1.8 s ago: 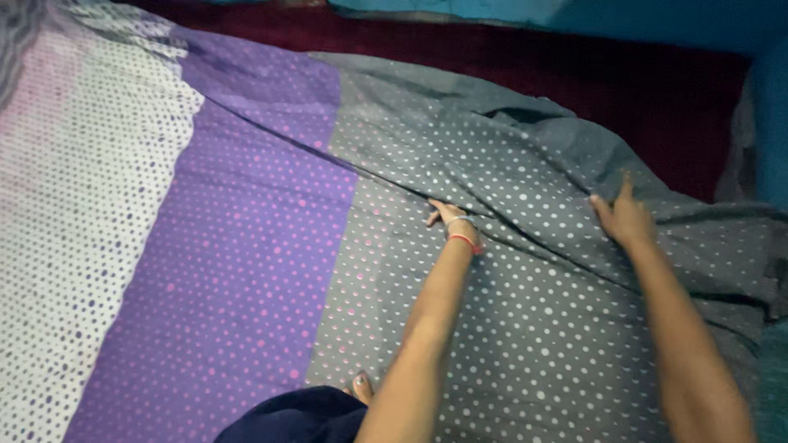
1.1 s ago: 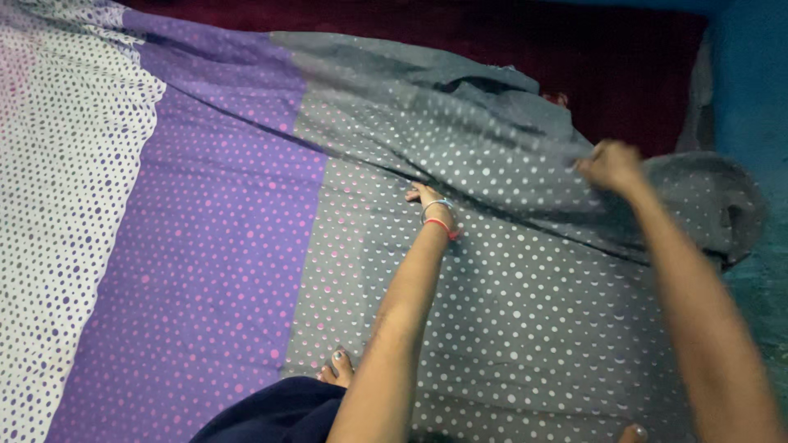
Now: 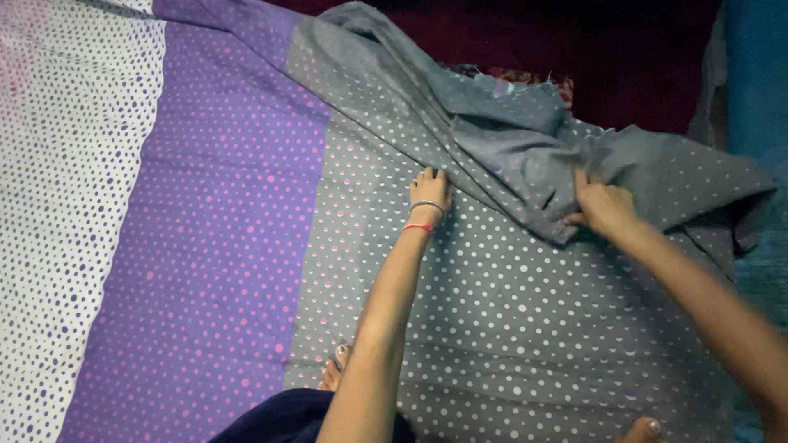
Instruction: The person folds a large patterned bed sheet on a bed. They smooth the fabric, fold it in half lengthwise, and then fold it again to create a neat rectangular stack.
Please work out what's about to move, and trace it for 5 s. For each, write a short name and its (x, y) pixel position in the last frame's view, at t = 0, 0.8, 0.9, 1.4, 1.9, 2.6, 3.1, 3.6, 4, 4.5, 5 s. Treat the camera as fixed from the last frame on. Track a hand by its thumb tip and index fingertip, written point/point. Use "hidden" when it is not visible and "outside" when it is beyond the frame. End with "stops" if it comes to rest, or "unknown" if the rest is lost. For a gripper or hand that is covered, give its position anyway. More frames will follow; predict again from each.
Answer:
purple, grey and white polka-dot bed sheet: (308, 219) (320, 225) (323, 226) (325, 219) (394, 212) (397, 179) (403, 157) (400, 154) (412, 149) (408, 153) (406, 155)
left hand: (449, 192)/(441, 176) (446, 201)/(439, 172) (448, 210)/(441, 175) (466, 191)/(463, 161) (487, 176)/(467, 151) (583, 144)/(571, 115) (592, 133)/(578, 106) (592, 134)/(587, 99) (592, 133)/(569, 116) (593, 133)/(587, 98) (591, 133)/(585, 98)
right hand: (575, 186)/(598, 141) (479, 302)/(464, 276) (525, 255)/(514, 232) (630, 184)/(646, 165) (674, 190)/(695, 174) (735, 154)/(723, 169) (740, 112)/(780, 102) outside (708, 181)/(727, 171) outside (702, 130)/(733, 119)

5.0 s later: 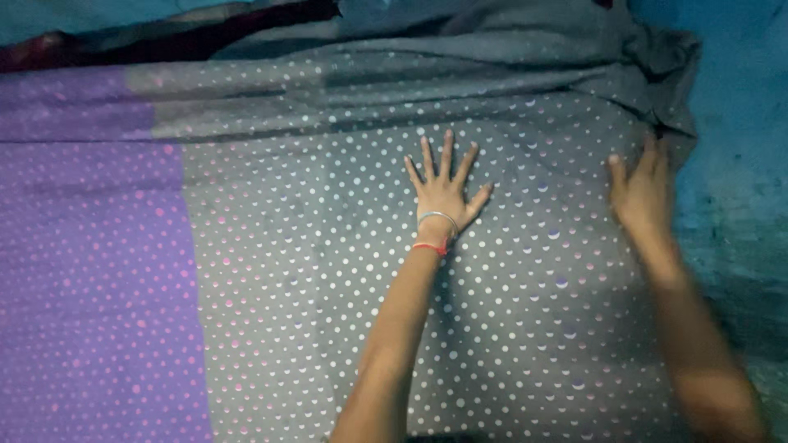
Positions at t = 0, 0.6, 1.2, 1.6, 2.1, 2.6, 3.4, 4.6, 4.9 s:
purple, grey and white polka-dot bed sheet: (289, 246) (261, 247) (243, 253) (265, 257) (246, 256) (265, 187) (313, 156) (291, 168) (298, 159)
left hand: (492, 187)/(475, 143) (492, 190)/(476, 143) (473, 182)/(487, 147) (484, 205)/(494, 152) (462, 168)/(473, 134) (470, 73)/(443, 34) (507, 28)/outside (473, 73)/(473, 39) (498, 4)/outside
right hand: (620, 151)/(654, 128) (544, 160)/(578, 115) (514, 185)/(566, 116) outside (479, 71)/(496, 54) outside outside outside outside

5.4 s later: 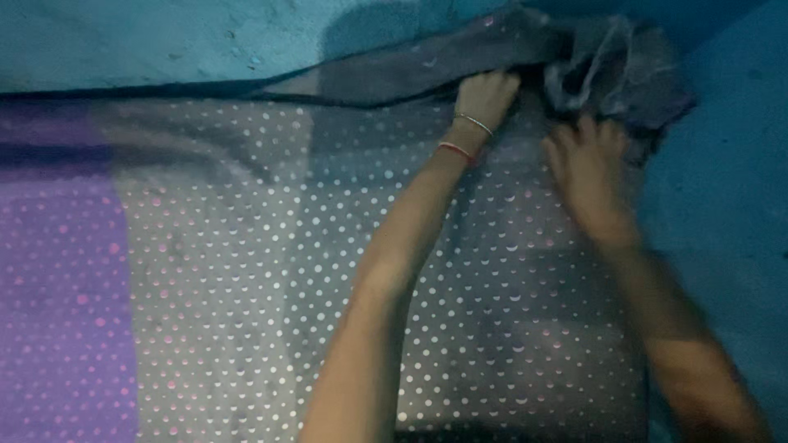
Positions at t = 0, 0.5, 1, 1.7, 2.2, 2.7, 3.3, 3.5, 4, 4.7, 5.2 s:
purple, grey and white polka-dot bed sheet: (277, 258) (275, 268) (272, 267) (274, 276) (274, 283) (265, 268) (240, 295) (181, 353) (112, 390) (34, 391) (78, 423)
left hand: (506, 89)/(506, 88) (447, 153)/(449, 139) (478, 152)/(466, 121) (488, 163)/(470, 114) (501, 161)/(493, 110) (429, 110)/(405, 93) (396, 126)/(374, 97) (269, 179)/(237, 154) (198, 233)/(144, 219) (170, 251)/(146, 231) (174, 271)/(139, 259)
right hand: (562, 148)/(571, 126) (606, 129)/(623, 120) (629, 91)/(636, 86) (623, 97)/(645, 125) (632, 79)/(652, 108) (643, 78)/(647, 110) (623, 113)/(660, 91) (496, 179)/(512, 149) (303, 235)/(303, 208) (169, 293)/(141, 264) (209, 115)/(207, 91)

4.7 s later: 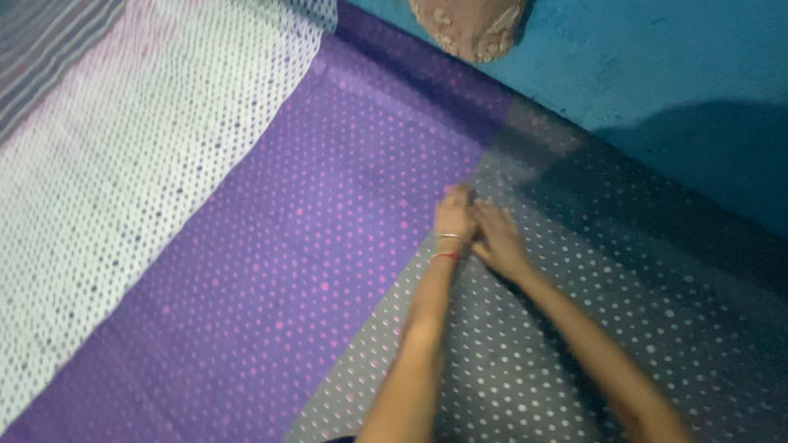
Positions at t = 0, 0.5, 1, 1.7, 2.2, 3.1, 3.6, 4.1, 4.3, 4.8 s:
purple, grey and white polka-dot bed sheet: (339, 234) (358, 275) (360, 253) (379, 247) (405, 240) (421, 237) (427, 236) (437, 243) (433, 243) (430, 245)
left hand: (475, 211)/(467, 188) (445, 222)/(431, 199) (515, 194)/(514, 173) (550, 207)/(535, 185) (565, 186)/(559, 158) (562, 188)/(560, 163) (553, 189)/(569, 153) (568, 170)/(546, 141) (572, 165)/(544, 142) (564, 165)/(540, 143)
right hand: (483, 239)/(484, 210) (617, 160)/(625, 146) (612, 169)/(620, 164) (590, 192)/(606, 174) (705, 121)/(700, 113) (654, 226)/(689, 209) (671, 234)/(699, 227) (692, 238)/(721, 228) (728, 261)/(769, 261) (742, 295)/(768, 263)

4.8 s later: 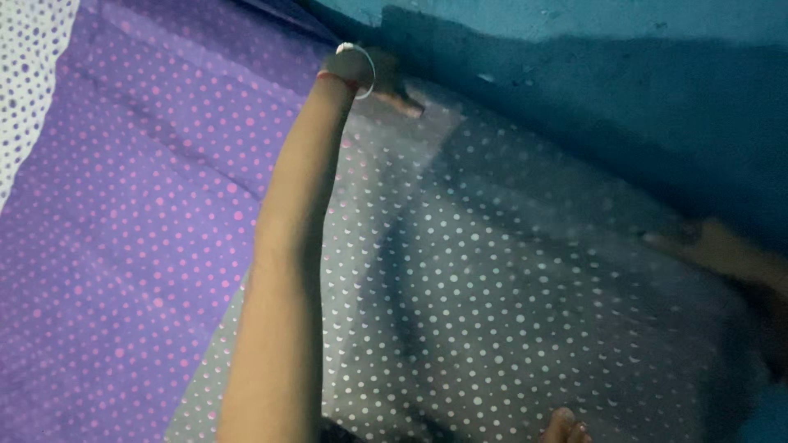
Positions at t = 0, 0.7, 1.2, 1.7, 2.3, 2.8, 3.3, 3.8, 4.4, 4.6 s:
purple, grey and white polka-dot bed sheet: (271, 240) (266, 247) (166, 317) (92, 299) (110, 322) (115, 319) (144, 309) (145, 302) (157, 264) (167, 257)
left hand: (414, 118)/(392, 87) (428, 106)/(406, 59) (220, 179)/(181, 157) (235, 186)/(192, 162) (242, 185)/(198, 164) (243, 184)/(199, 164) (215, 132)/(200, 120) (285, 83)/(255, 32) (321, 37)/outside (318, 35)/(316, 15)
right hand: (628, 245)/(660, 205) (688, 208)/(706, 210) (321, 258)/(303, 222) (298, 143)/(294, 107) (207, 180)/(181, 156) (270, 69)/(258, 34) (294, 5)/outside outside outside (315, 68)/(298, 46)

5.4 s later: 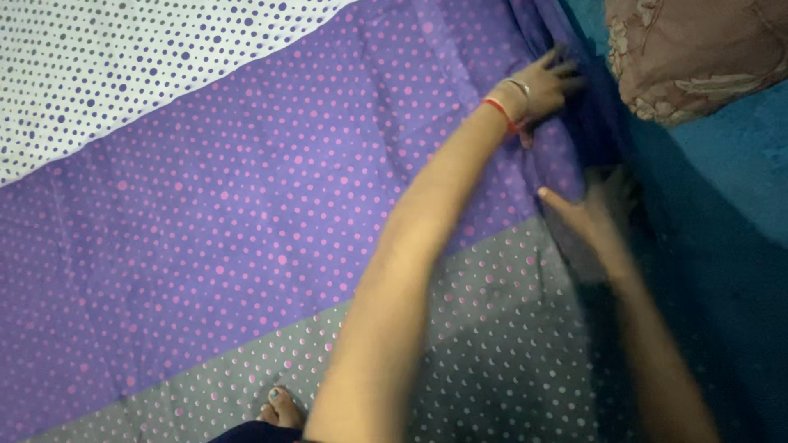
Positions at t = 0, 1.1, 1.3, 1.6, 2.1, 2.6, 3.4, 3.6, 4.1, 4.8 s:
purple, grey and white polka-dot bed sheet: (302, 221) (314, 210) (280, 224) (224, 233) (201, 215) (152, 148) (192, 108) (193, 100) (188, 48) (234, 28)
left hand: (530, 133)/(555, 108) (555, 131)/(568, 91) (548, 125)/(554, 72) (341, 124)/(318, 72) (336, 206)/(307, 131) (337, 209)/(314, 131) (330, 209)/(314, 133) (333, 209)/(313, 136) (376, 111)/(375, 74) (392, 71)/outside
right hand: (547, 194)/(590, 170) (586, 198)/(590, 172) (589, 202)/(590, 176) (582, 189)/(588, 175) (334, 160)/(325, 133) (383, 91)/(398, 57) outside (460, 1)/outside outside outside

